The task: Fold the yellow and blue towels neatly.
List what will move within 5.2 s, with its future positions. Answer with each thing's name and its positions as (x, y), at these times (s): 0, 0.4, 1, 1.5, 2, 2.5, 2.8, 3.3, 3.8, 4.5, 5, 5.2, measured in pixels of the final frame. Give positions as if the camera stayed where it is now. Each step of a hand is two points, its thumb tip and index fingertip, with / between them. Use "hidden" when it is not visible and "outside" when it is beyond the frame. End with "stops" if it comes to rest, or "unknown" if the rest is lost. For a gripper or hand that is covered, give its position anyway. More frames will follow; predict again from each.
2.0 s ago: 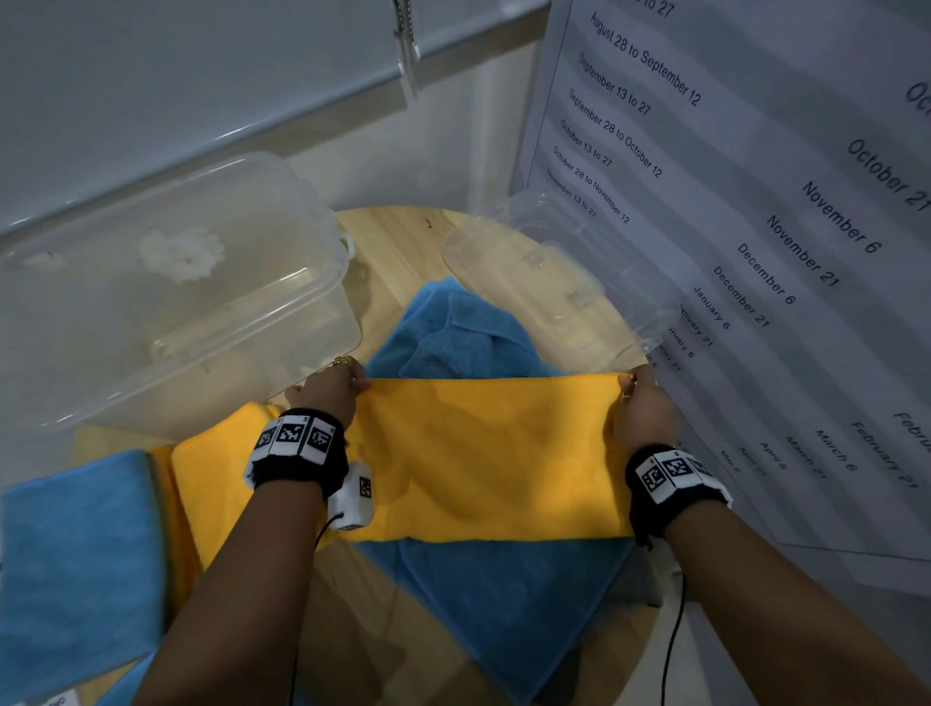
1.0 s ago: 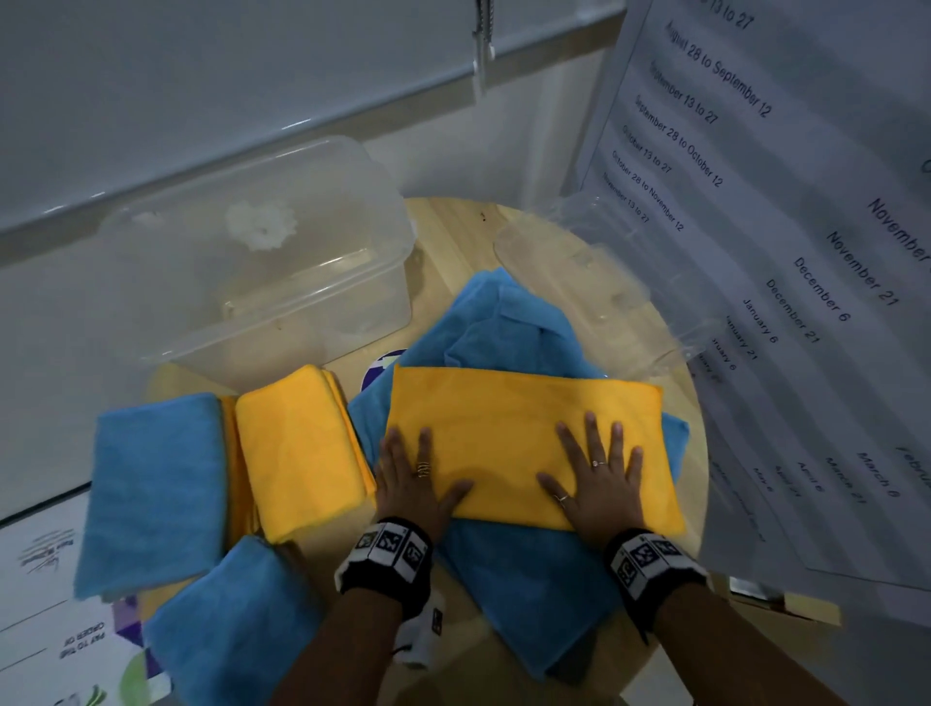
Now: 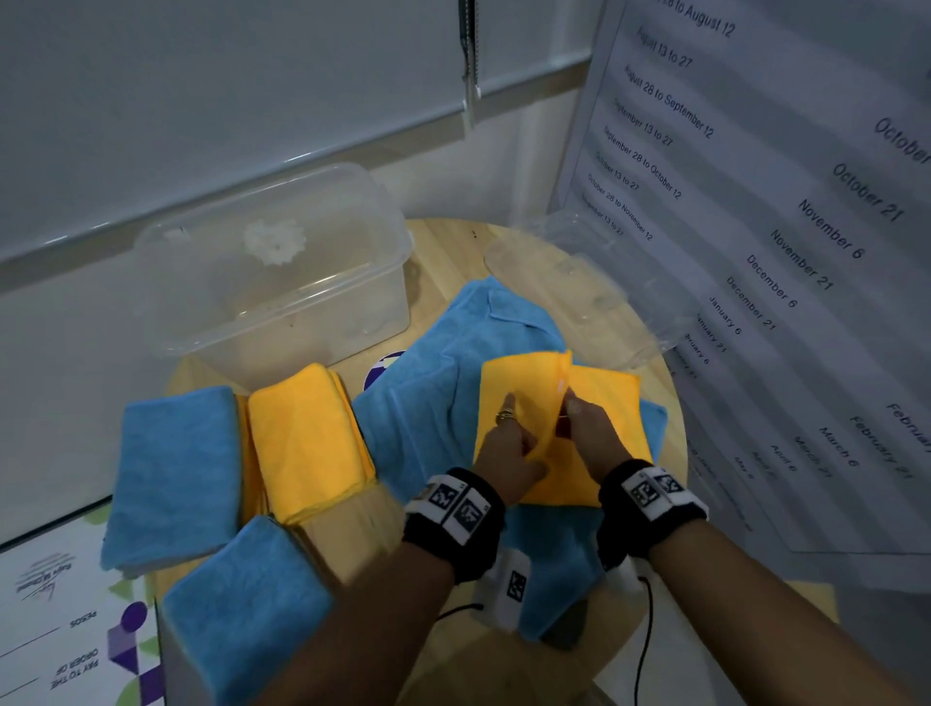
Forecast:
yellow towel: (553, 425) (554, 430) (550, 433) (560, 435) (562, 439) (557, 440) (561, 440) (557, 435) (506, 458) (529, 445) (535, 455) (534, 454)
left hand: (541, 469)/(535, 435) (562, 490)/(551, 435) (563, 511)/(575, 460) (523, 361)/(518, 340) (535, 363)/(526, 362) (526, 357)/(517, 359) (524, 359)/(498, 338) (501, 438)/(487, 374) (475, 484)/(472, 381) (572, 531)/(566, 453) (528, 468)/(526, 459) (521, 485)/(517, 447)
right hand: (559, 389)/(537, 409) (564, 397)/(578, 417) (553, 390)/(571, 405) (560, 445)/(579, 456) (564, 450)/(567, 477) (561, 458)/(554, 479) (562, 453)/(578, 471) (517, 446)/(518, 421) (509, 400)/(475, 412) (550, 393)/(549, 377) (548, 424)/(566, 431) (542, 422)/(551, 424)

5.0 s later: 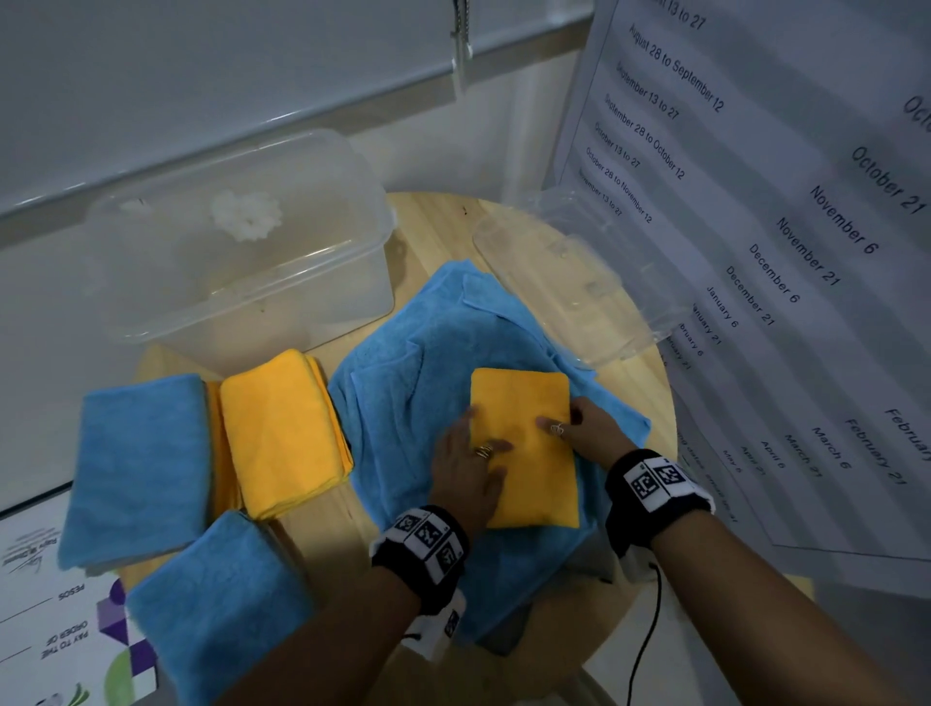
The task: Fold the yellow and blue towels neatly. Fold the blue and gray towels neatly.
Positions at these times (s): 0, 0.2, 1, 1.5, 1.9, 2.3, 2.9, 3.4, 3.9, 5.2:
yellow towel: (524, 445) (521, 447) (257, 411) (267, 422) stops
blue towel: (444, 400) (444, 400) (444, 400) (444, 400) (444, 400) (444, 400) (459, 460) (468, 463) (474, 467) (472, 277)
left hand: (515, 464)/(513, 453) (507, 481)/(504, 442) (241, 409)/(243, 356) (267, 416)/(266, 357) (304, 402)/(283, 370) (342, 405)/(338, 368) (394, 496)/(373, 494) (401, 486)/(388, 484) (400, 505)/(374, 491) (223, 256)/(242, 261)
right hand: (538, 416)/(556, 424) (531, 415)/(541, 416) (320, 428)/(292, 405) (322, 463)/(305, 415) (379, 414)/(364, 398) (517, 439)/(516, 419) (536, 382)/(547, 385) (546, 365)/(549, 349) (576, 321)/(582, 351) (759, 201)/(733, 235)

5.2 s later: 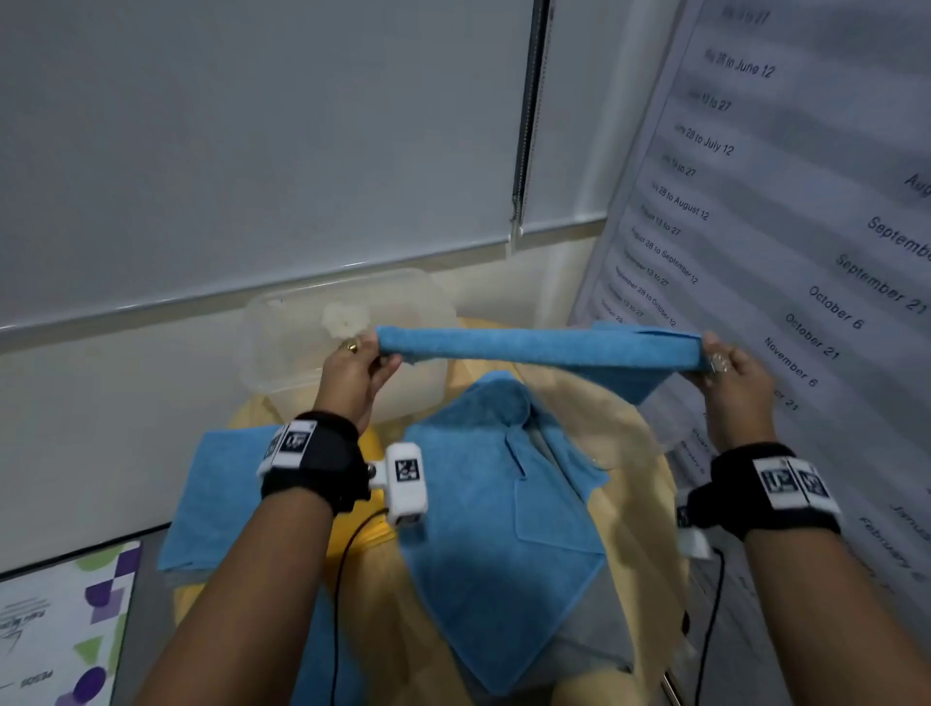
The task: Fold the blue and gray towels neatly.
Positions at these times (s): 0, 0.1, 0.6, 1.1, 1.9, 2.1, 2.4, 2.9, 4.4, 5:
blue towel: (541, 349) (546, 368) (529, 517) (540, 533) (541, 522) (539, 521) (544, 511) (554, 498) (545, 527) (573, 524)
left hand: (371, 332)/(384, 336) (386, 369)/(395, 374) (406, 526)/(398, 497) (427, 482)/(432, 472) (442, 472)/(436, 457) (447, 476)/(430, 466) (447, 432)/(452, 435) (535, 488)/(529, 468) (447, 485)/(430, 483) (511, 514)/(511, 493)
right hand: (714, 332)/(703, 353) (712, 377)/(701, 395) (654, 568)/(655, 597) (661, 537)/(672, 570) (659, 525)/(652, 521) (655, 531)/(649, 525) (660, 526)/(656, 524) (601, 513)/(608, 486) (578, 558)/(601, 526) (548, 491)/(543, 514)

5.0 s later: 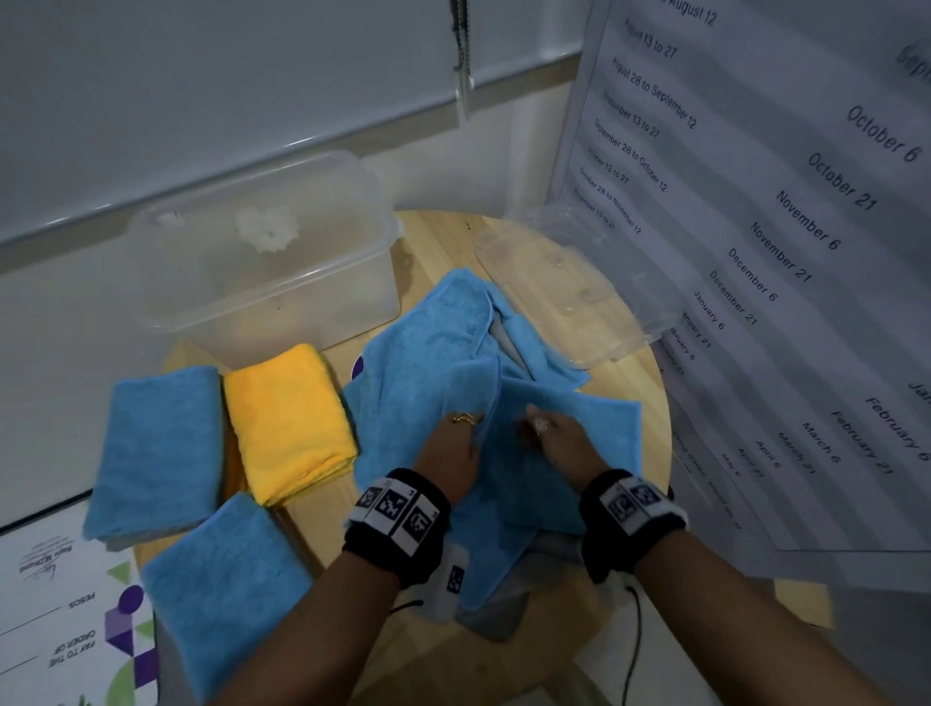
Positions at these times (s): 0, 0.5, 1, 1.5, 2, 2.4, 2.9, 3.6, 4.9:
blue towel: (531, 451) (520, 447) (525, 445) (534, 450) (535, 455) (574, 461) (592, 481) (548, 439) (234, 411)
left hand: (474, 435)/(475, 410) (500, 497)/(511, 484) (525, 494)/(534, 484) (486, 477)/(455, 436) (493, 478)/(481, 446) (607, 523)/(599, 476) (573, 479)/(576, 476) (541, 436)/(545, 379) (302, 417)/(288, 383)
right hand: (514, 405)/(513, 427) (517, 410)/(524, 415) (540, 412)/(548, 428) (519, 523)/(521, 425) (502, 412)/(492, 411) (605, 419)/(620, 432) (625, 423)/(635, 450) (607, 365)/(555, 377) (324, 436)/(317, 407)

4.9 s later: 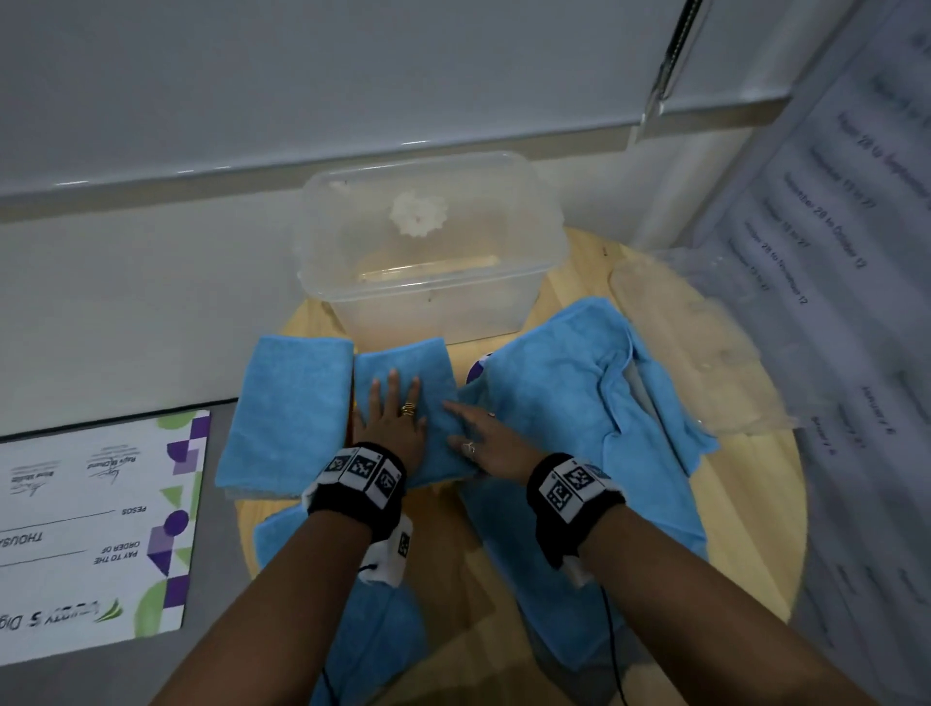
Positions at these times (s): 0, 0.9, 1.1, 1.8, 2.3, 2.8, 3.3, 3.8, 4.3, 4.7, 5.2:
blue towel: (409, 408) (426, 420) stops
blue towel: (589, 437) (595, 484) (621, 488) (668, 407) (665, 443) (662, 415) (759, 318) (651, 514) (647, 522) (656, 524) (696, 526)
left hand: (425, 414)/(416, 375) (492, 515)/(488, 490) (535, 511)/(531, 469) (446, 299)/(464, 293) (454, 287)/(461, 324) (465, 311)/(463, 301) (524, 308)/(512, 300) (508, 499)/(508, 489) (507, 528)/(497, 509) (527, 528)/(513, 497) (644, 564)/(641, 521)
right hand: (448, 441)/(442, 407) (681, 462)/(665, 420) (733, 426)/(721, 416) (846, 385)/(844, 353) (884, 400)/(879, 386) (853, 410)/(857, 388) outside (769, 606)/(776, 612) (713, 559)/(740, 524) (619, 561)/(624, 506) (665, 458)/(633, 474)

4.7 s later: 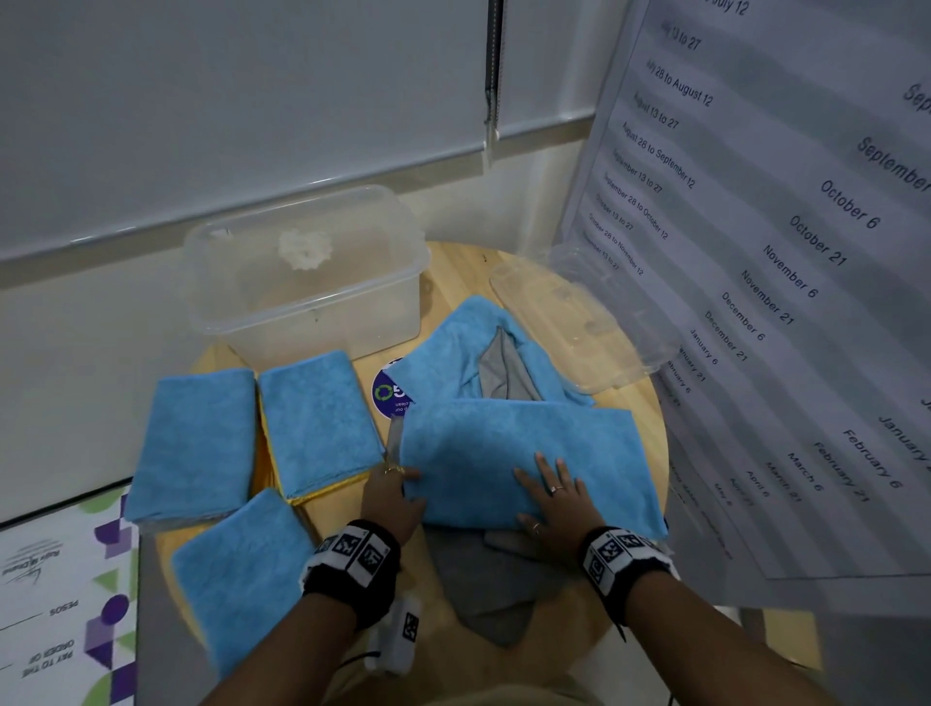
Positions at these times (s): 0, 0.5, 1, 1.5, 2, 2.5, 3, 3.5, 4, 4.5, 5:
blue towel: (524, 466) (547, 458) (547, 455) (551, 460) (538, 453) (553, 471) (562, 475) (567, 476) (570, 477) (402, 372) (320, 420)
left hand: (427, 498)/(417, 478) (519, 502)/(522, 471) (550, 512)/(553, 488) (505, 479)/(499, 458) (475, 470)/(475, 429) (552, 510)/(551, 457) (583, 539)/(581, 514) (601, 514)/(582, 521) (553, 484)/(530, 428) (367, 361)/(365, 313) (292, 429)/(275, 386)
right hand: (516, 513)/(518, 466) (536, 415)/(516, 436) (547, 428)/(545, 445) (561, 423)/(570, 420) (504, 466)/(506, 458) (554, 429)/(545, 433) (581, 436)/(578, 440) (604, 445)/(608, 434) (583, 456)/(581, 456) (429, 400)/(458, 324) (355, 436)/(346, 395)

